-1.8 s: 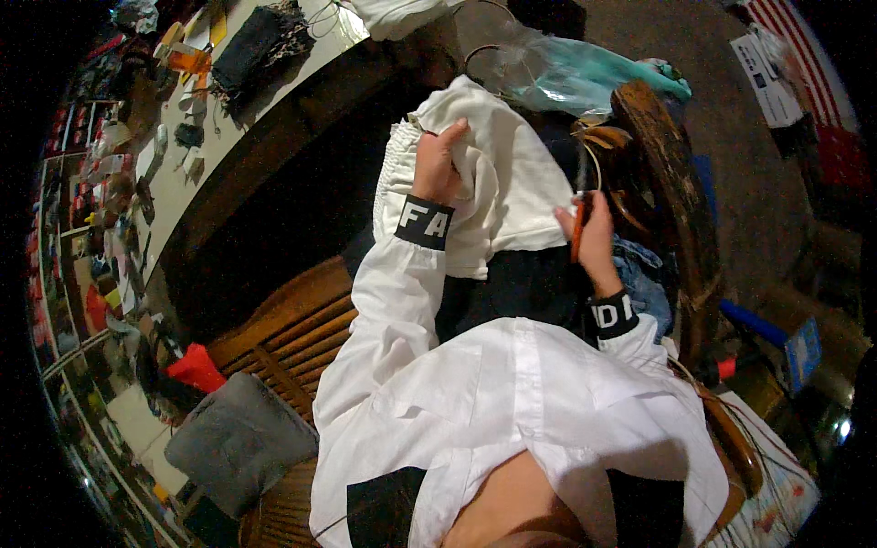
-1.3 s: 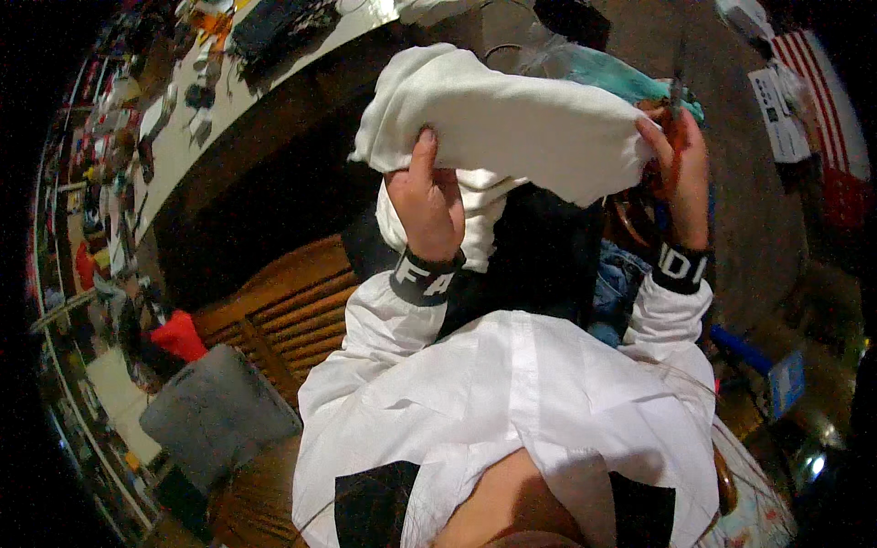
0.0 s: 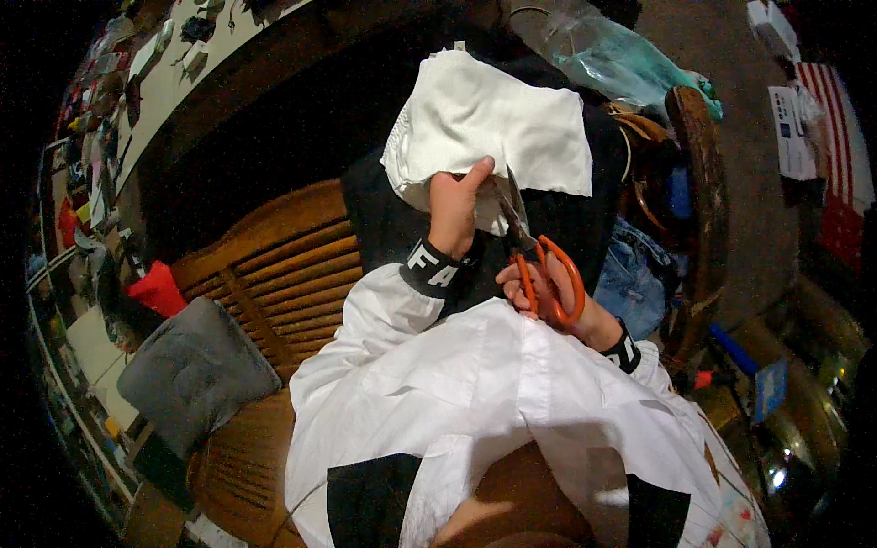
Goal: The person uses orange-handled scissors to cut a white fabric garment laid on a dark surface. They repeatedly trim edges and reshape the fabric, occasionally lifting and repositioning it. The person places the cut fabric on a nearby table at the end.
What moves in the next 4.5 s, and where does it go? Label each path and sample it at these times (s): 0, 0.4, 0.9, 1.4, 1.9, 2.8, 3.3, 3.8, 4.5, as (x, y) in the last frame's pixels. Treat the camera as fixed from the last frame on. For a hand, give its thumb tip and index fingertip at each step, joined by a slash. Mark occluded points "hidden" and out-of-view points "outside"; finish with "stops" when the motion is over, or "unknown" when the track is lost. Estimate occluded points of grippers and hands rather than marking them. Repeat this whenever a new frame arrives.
orange-handled scissors: (529, 247) (523, 230) (520, 220) (514, 222) (515, 221) (516, 221) (513, 226) (520, 222) (527, 203)
left hand: (488, 161)/(491, 167) (484, 162)/(480, 177) (496, 175)/(496, 190) (496, 170)/(501, 182) (490, 166)/(495, 177) (500, 170)/(510, 182) (497, 167)/(509, 181) (503, 171)/(504, 188) (507, 184)/(510, 198)
right hand: (552, 246)/(501, 280) (524, 238)/(494, 261) (517, 231)/(497, 253) (509, 235)/(499, 258) (507, 237)/(490, 236) (507, 235)/(501, 256) (495, 261)/(498, 250) (511, 236)/(501, 255) (527, 208)/(510, 233)

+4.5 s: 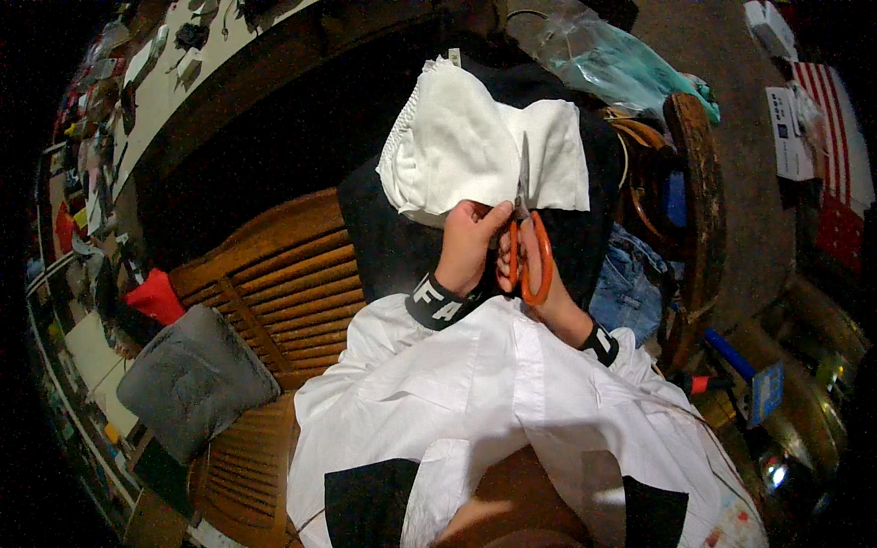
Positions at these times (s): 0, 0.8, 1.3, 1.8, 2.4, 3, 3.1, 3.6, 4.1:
orange-handled scissors: (525, 218) (523, 209) (525, 209) (528, 206) (503, 156) (522, 191) (522, 193) (528, 193) (537, 187)
white garment with elastic waistband: (476, 144) (474, 143) (472, 140) (470, 138) (455, 114) (446, 140) (445, 141) (441, 141) (420, 144)
left hand: (506, 199)/(509, 212) (487, 225)/(485, 214) (502, 206)/(503, 184) (506, 193)/(504, 179) (468, 184)/(468, 157) (489, 206)/(491, 189) (487, 214)/(488, 196) (495, 225)/(494, 210) (497, 245)/(500, 233)
right hand: (525, 223)/(508, 247) (527, 210)/(510, 242) (535, 209)/(514, 248) (533, 210)/(509, 236) (491, 202)/(489, 162) (500, 212)/(518, 186) (505, 213)/(515, 192) (545, 188)/(514, 217) (554, 177)/(506, 206)

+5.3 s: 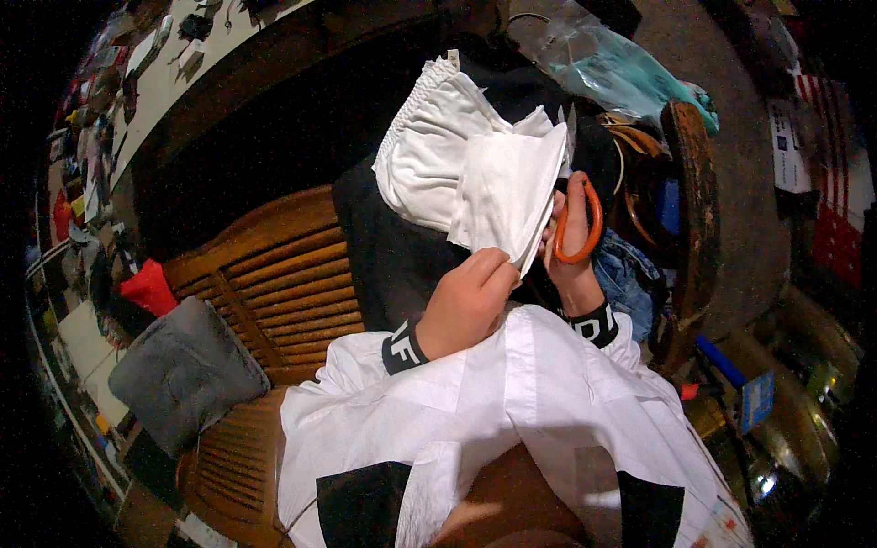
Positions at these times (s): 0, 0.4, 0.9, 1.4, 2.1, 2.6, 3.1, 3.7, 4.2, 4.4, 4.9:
orange-handled scissors: (570, 181) (596, 166) (572, 193) (644, 157) (581, 162) (532, 176) (537, 172) (569, 154) (567, 133) (580, 114) (585, 147)
white garment with elastic waistband: (438, 148) (450, 151) (450, 151) (450, 151) (450, 151) (450, 151) (450, 151) (450, 151) (450, 156) (449, 161) (505, 54)
white fabric piece: (510, 192) (504, 220) (506, 215) (568, 162) outside outside outside hidden hidden hidden hidden
left hand: (513, 287)/(512, 277) (517, 298)/(518, 288) (537, 300)/(537, 286) (502, 178)/(528, 172) outside outside outside (389, 201)/(390, 197) (389, 173)/(401, 157) (379, 166)/(405, 147) (470, 137)/(485, 92)
right hand: (591, 187)/(546, 187) (611, 159)/(574, 183) (532, 222)/(548, 220) (570, 183)/(583, 159) (563, 161)/(573, 166) (533, 187)/(545, 182) (535, 177)/(549, 169) (549, 154)/(551, 158) (547, 134)/(554, 139) (560, 116)/(564, 122) (583, 156)/(559, 143)

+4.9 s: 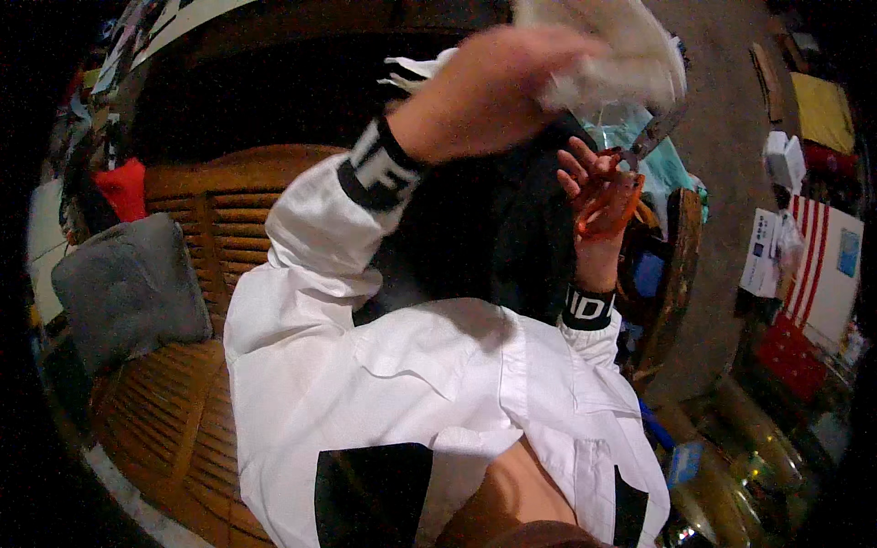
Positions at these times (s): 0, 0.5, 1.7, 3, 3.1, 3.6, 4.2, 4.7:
orange-handled scissors: (626, 169) (608, 221) (586, 228) (638, 152) (613, 200) (623, 176) (612, 228) (540, 307)
white garment with elastic waistband: (603, 58) (489, 161) (494, 174) (518, 173) (519, 174) (533, 149) (518, 167) (515, 154)
left hand: (563, 98)/(591, 69) (460, 277)/(476, 261) (445, 125)/(455, 135) (504, 222)/(492, 213) (504, 228)/(496, 219) (515, 140)/(510, 148) (493, 214)/(495, 212) (513, 207)/(509, 207)
right hand: (625, 174)/(601, 159) (584, 212)/(579, 215) (554, 231)/(563, 230) (620, 153)/(614, 156) (598, 200)/(597, 204) (591, 182)/(599, 190) (592, 223)/(595, 224) (536, 320)/(511, 321)

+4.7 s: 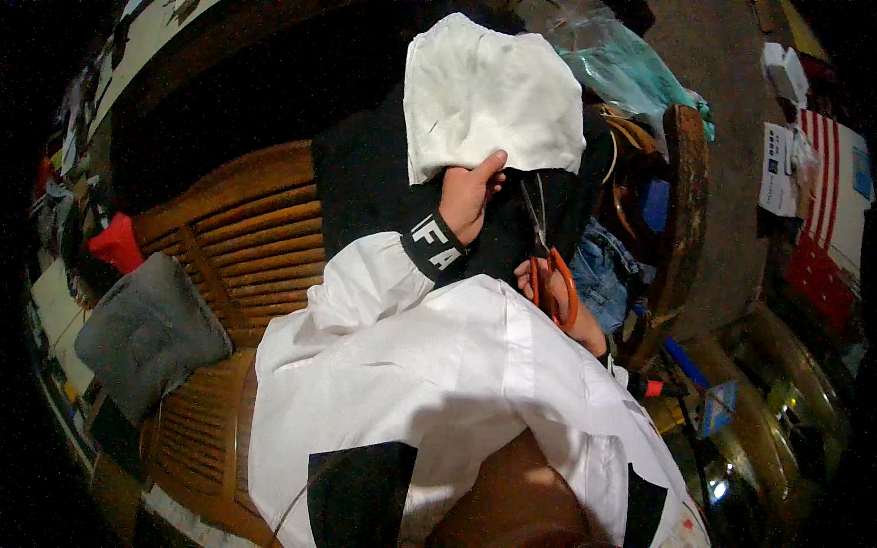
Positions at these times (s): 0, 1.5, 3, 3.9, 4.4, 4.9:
orange-handled scissors: (545, 252) (520, 215) (526, 206) (540, 186) (543, 181) (539, 170)
left hand: (503, 154)/(500, 153) (508, 162)/(509, 166) (501, 151)/(515, 147) (513, 173)/(526, 172) (518, 199)/(522, 197) (506, 180)/(496, 156)
right hand: (542, 268)/(519, 268) (506, 235)/(509, 244) (512, 215)/(509, 236) (538, 193)/(521, 209) (543, 183)/(526, 204) (540, 178)/(523, 195)

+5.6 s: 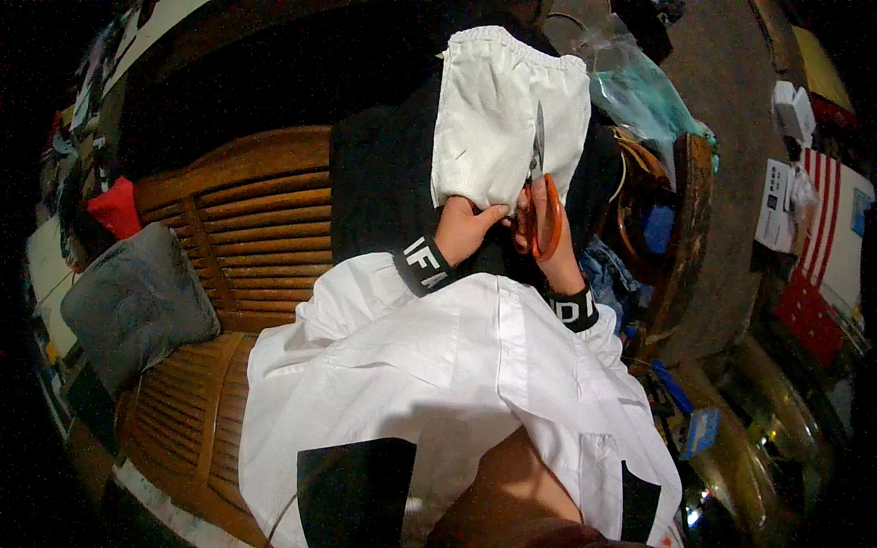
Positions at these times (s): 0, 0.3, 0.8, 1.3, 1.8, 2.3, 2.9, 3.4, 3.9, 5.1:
white garment with elastic waistband: (507, 116) (508, 114) (506, 118) (511, 109) (511, 109) (514, 109) (518, 111) (523, 115) (531, 119) (531, 120)
left hand: (504, 205)/(503, 193) (501, 198)/(500, 189) (453, 202)/(448, 198) (514, 169)/(511, 149) (505, 155)/(511, 138) (496, 147)/(498, 134) (516, 162)/(514, 151) (523, 185)/(522, 175) (528, 194)/(524, 186) (521, 172)/(526, 143)
right hand: (536, 182)/(521, 202) (537, 180)/(520, 201) (526, 185)/(506, 208) (533, 190)/(513, 203) (533, 190)/(514, 209) (534, 191)/(513, 206) (535, 193)/(514, 207) (544, 186)/(522, 180) (556, 174)/(537, 187) (545, 168)/(530, 189)

